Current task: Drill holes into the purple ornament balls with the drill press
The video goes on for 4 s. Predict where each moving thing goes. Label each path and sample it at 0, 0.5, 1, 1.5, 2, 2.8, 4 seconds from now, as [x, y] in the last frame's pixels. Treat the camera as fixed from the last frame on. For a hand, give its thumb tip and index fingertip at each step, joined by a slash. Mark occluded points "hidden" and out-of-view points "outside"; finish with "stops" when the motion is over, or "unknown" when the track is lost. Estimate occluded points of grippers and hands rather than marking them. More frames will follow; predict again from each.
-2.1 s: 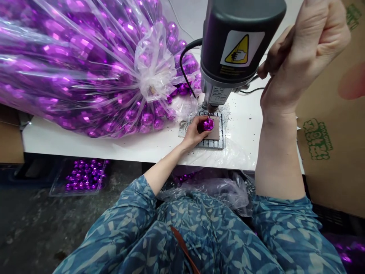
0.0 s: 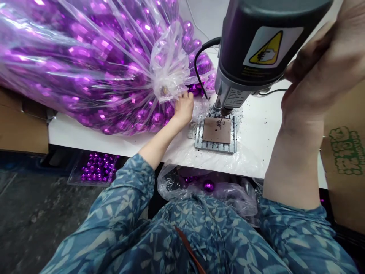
shiny purple ornament ball: hidden [192, 94] [200, 113] [204, 120] [214, 123] [218, 126] [219, 126]
drill press feed lever: [281, 78] [282, 79] [279, 79] [280, 80] [280, 82] [277, 87] [268, 95]
left hand: [193, 99]/[194, 101] [193, 102]/[192, 94] [200, 109]/[202, 111] [205, 115]/[204, 113] [217, 128]/[211, 117] [223, 134]/[218, 120] [223, 133]/[218, 120]
right hand: outside/[306, 32] outside/[332, 34] outside/[331, 29] outside/[330, 28] outside/[337, 31] outside/[323, 74] [286, 104]/[281, 115]

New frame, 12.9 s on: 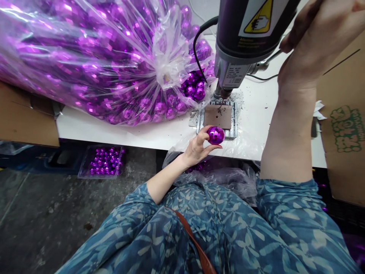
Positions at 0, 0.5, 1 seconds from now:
shiny purple ornament ball: [216, 135] [215, 136] [223, 147]
left hand: [220, 149]/[209, 137] [210, 130]/[220, 129] [226, 158]/[213, 142]

